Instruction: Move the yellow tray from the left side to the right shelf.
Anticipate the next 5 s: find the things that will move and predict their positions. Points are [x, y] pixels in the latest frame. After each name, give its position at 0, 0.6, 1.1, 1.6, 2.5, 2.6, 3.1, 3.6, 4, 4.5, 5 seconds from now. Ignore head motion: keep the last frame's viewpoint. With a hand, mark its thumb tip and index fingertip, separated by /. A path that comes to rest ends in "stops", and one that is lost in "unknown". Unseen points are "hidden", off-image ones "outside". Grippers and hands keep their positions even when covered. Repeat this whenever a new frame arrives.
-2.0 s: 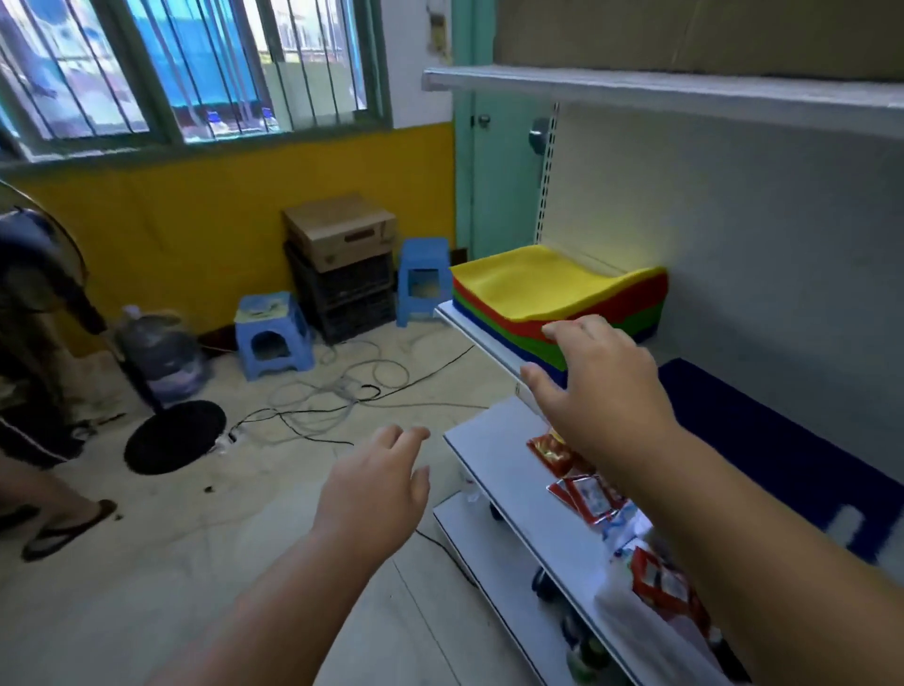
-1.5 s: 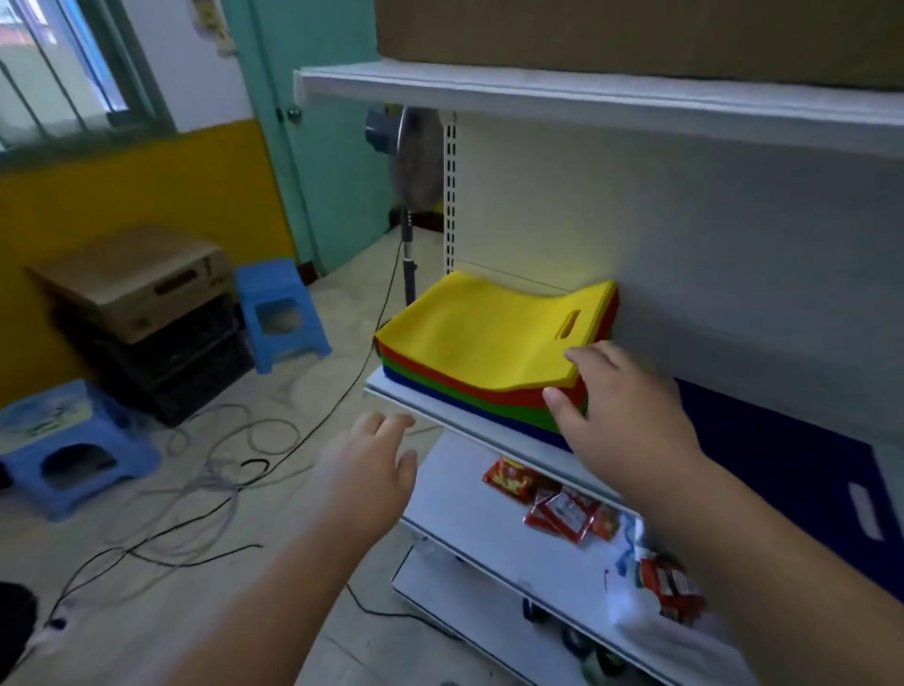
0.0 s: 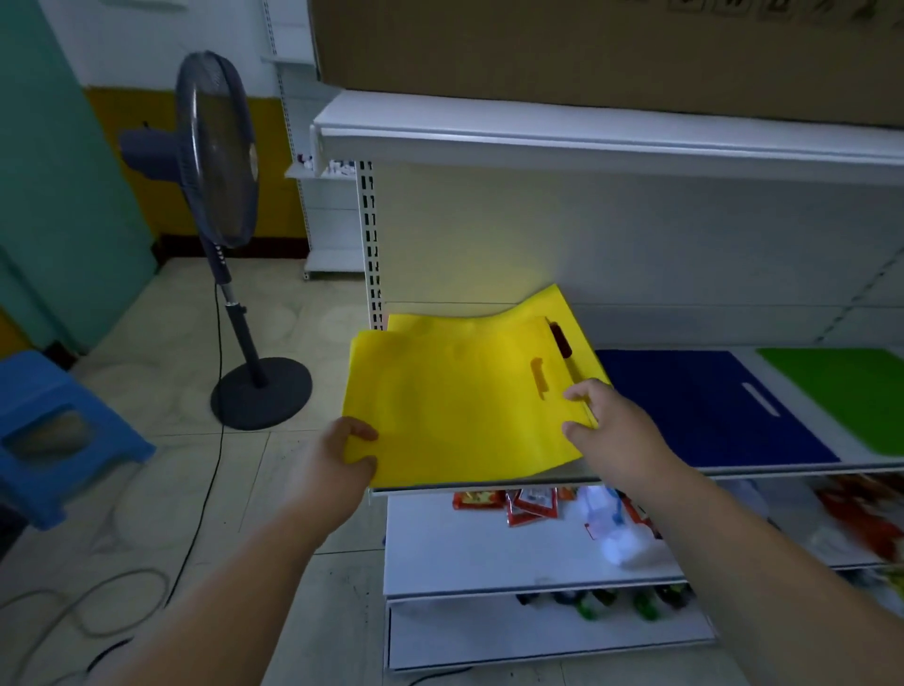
yellow bag with handle slot: [463, 402] [840, 393] outside outside outside outside outside outside stops
left hand: [367, 455]/[374, 437] [751, 447]/[744, 419] outside outside outside outside outside outside outside outside outside
right hand: [563, 420]/[561, 394] outside outside outside outside outside outside outside outside outside [886, 581]/[828, 518]

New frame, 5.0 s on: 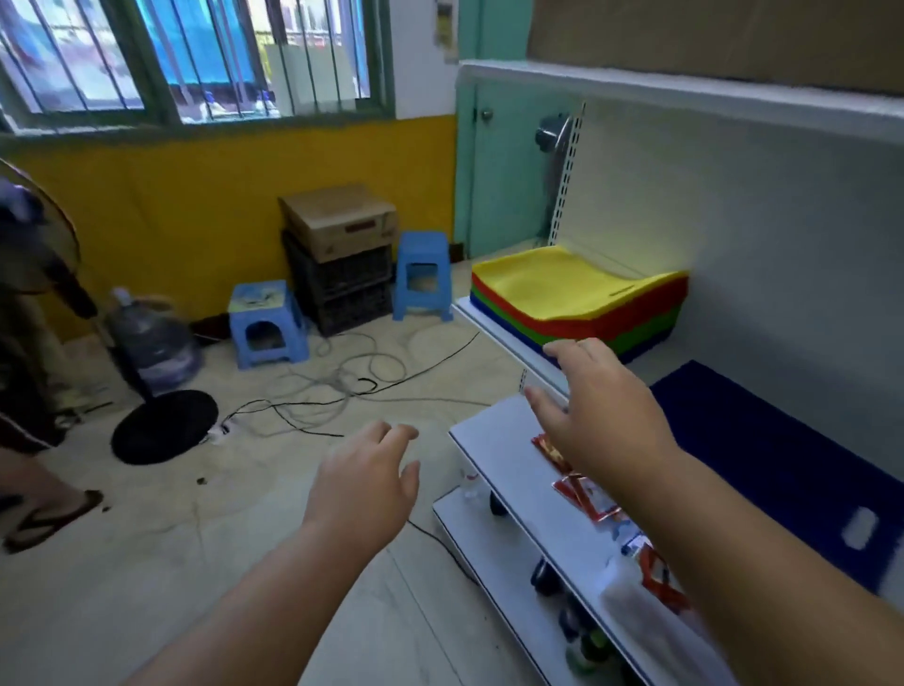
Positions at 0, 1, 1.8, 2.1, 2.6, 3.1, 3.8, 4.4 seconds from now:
yellow bag with handle slot: [565, 281] [565, 281] [533, 281] [532, 291] [649, 308] outside hidden hidden
left hand: [416, 462]/[414, 433] [473, 286]/[487, 256] [463, 254]/[470, 249] [455, 271]/[464, 265] [531, 283]/[541, 284] outside unknown
right hand: [527, 382]/[543, 344] [570, 296]/[597, 294] [547, 300]/[568, 305] [555, 310]/[585, 299] [679, 366]/[730, 362] unknown

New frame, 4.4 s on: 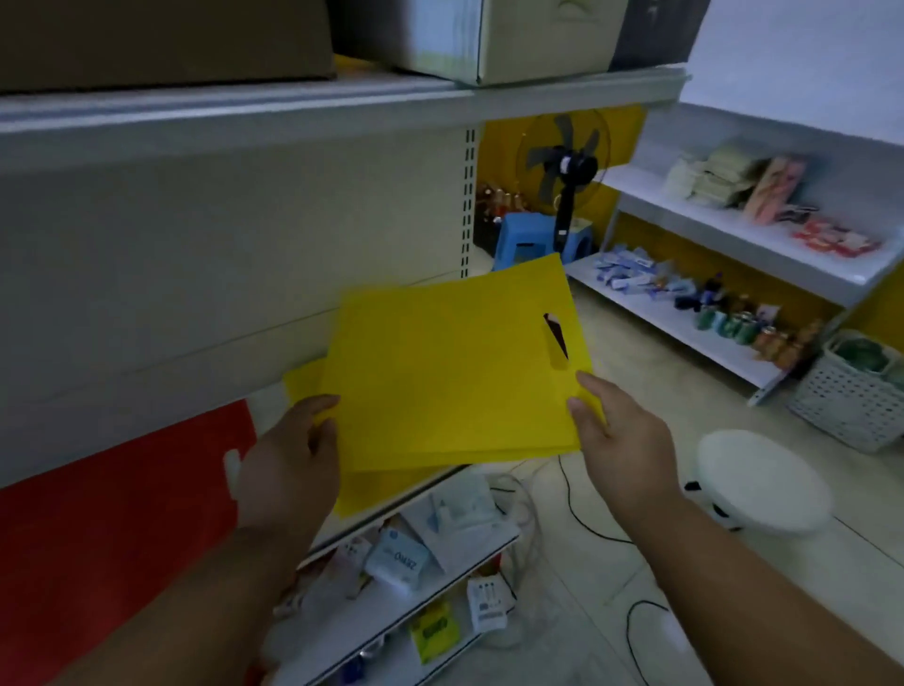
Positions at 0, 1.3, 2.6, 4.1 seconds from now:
yellow bag with handle slot: [455, 371] [434, 408] stops
left hand: [331, 420]/[336, 397] [249, 588]/[230, 572] unknown
right hand: [571, 403]/[579, 376] [344, 442]/[346, 409] unknown

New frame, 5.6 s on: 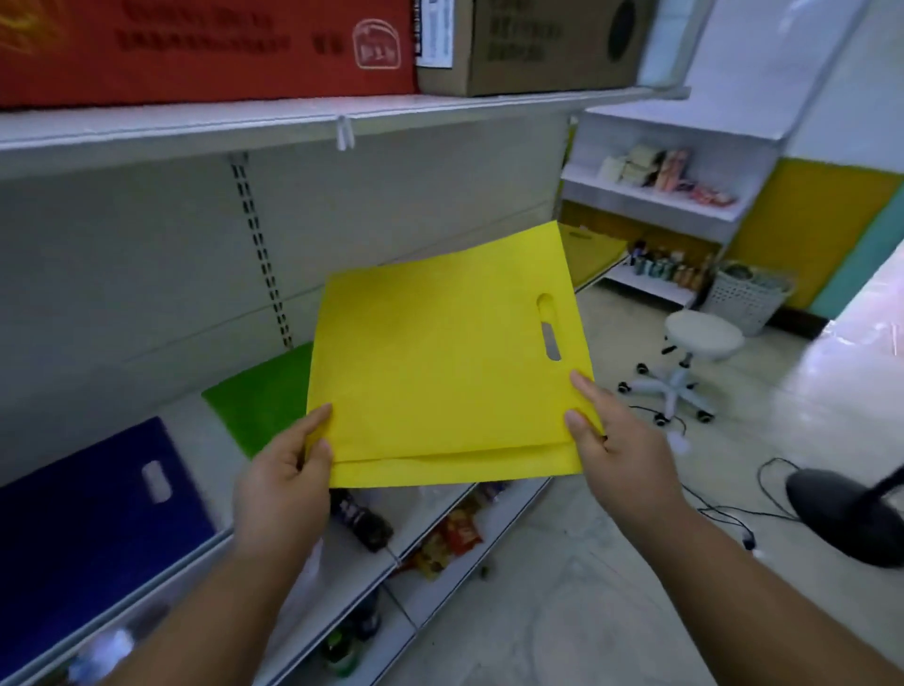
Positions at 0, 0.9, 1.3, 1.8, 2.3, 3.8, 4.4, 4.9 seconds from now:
yellow bag with handle slot: [452, 364] [632, 226] [592, 218] [588, 233] [586, 237] hidden hidden hidden
left hand: [322, 440]/[325, 403] [572, 257]/[577, 240] [548, 247]/[547, 233] [567, 264]/[555, 258] [567, 269]/[553, 268] outside unknown
right hand: [570, 412]/[575, 368] [691, 245]/[689, 231] [632, 227]/[624, 215] [611, 230]/[600, 226] [614, 238]/[607, 238] outside unknown

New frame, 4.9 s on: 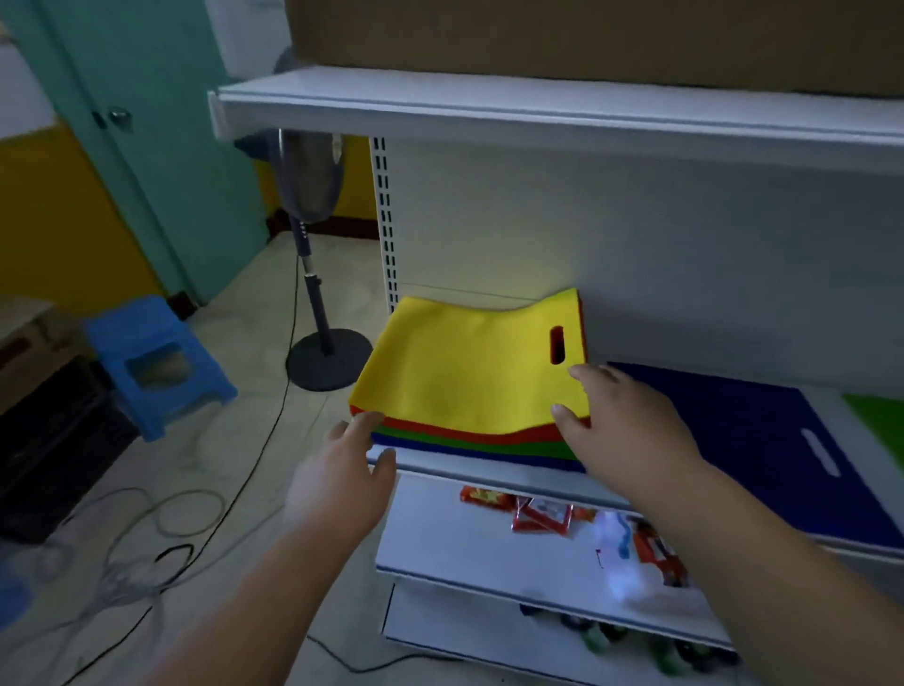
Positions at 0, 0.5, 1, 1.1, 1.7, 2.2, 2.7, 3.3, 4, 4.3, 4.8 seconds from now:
yellow bag with handle slot: [469, 364] [462, 369] [450, 388] [445, 394] [794, 422] outside outside outside outside outside outside
left hand: [388, 443]/[381, 410] [349, 421]/[353, 399] [328, 413]/[332, 391] [323, 417]/[337, 398] [621, 452]/[644, 421] outside outside outside outside outside outside
right hand: [555, 400]/[570, 361] [527, 426]/[552, 397] [529, 428]/[563, 399] [521, 430]/[539, 388] outside outside unknown

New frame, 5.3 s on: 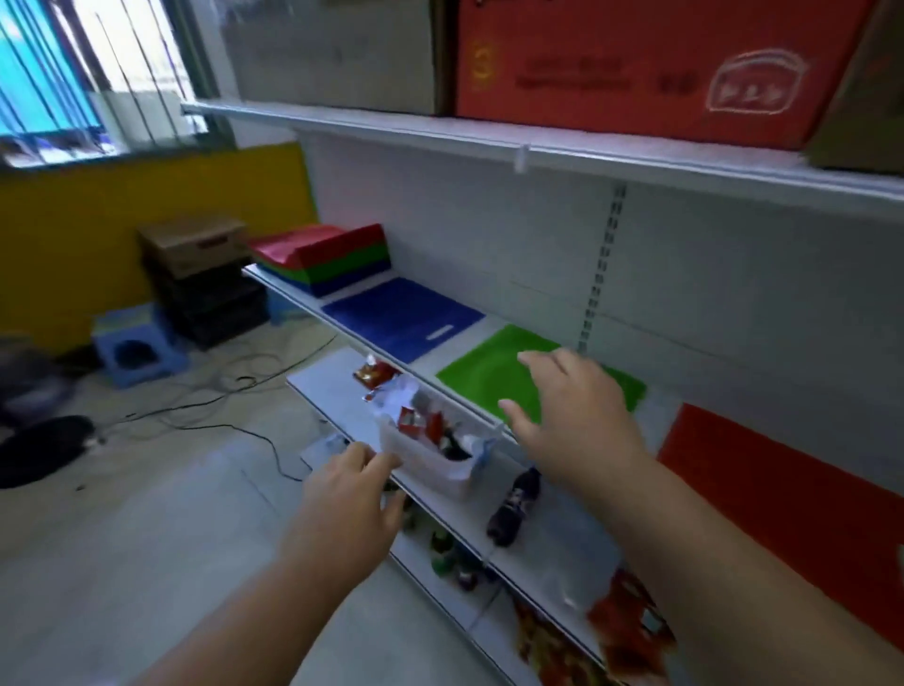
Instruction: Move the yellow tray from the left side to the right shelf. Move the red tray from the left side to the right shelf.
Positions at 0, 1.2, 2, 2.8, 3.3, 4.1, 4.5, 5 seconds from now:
red bag with handle slot: [314, 243] [314, 243] [314, 243] [294, 259] [343, 253] [692, 479] [857, 526] [764, 477]
left hand: [395, 515]/[394, 481] [195, 269]/[204, 261] [243, 246]/[256, 233] [232, 243]/[241, 236] [268, 243]/[280, 234] [553, 380]/[582, 373] [674, 428]/[701, 418] [643, 435]/[664, 428]
right hand: [503, 404]/[527, 361] [238, 230]/[261, 219] [282, 237]/[302, 242] [268, 254]/[276, 243] [276, 270]/[295, 257] [629, 624]/[697, 621] outside outside

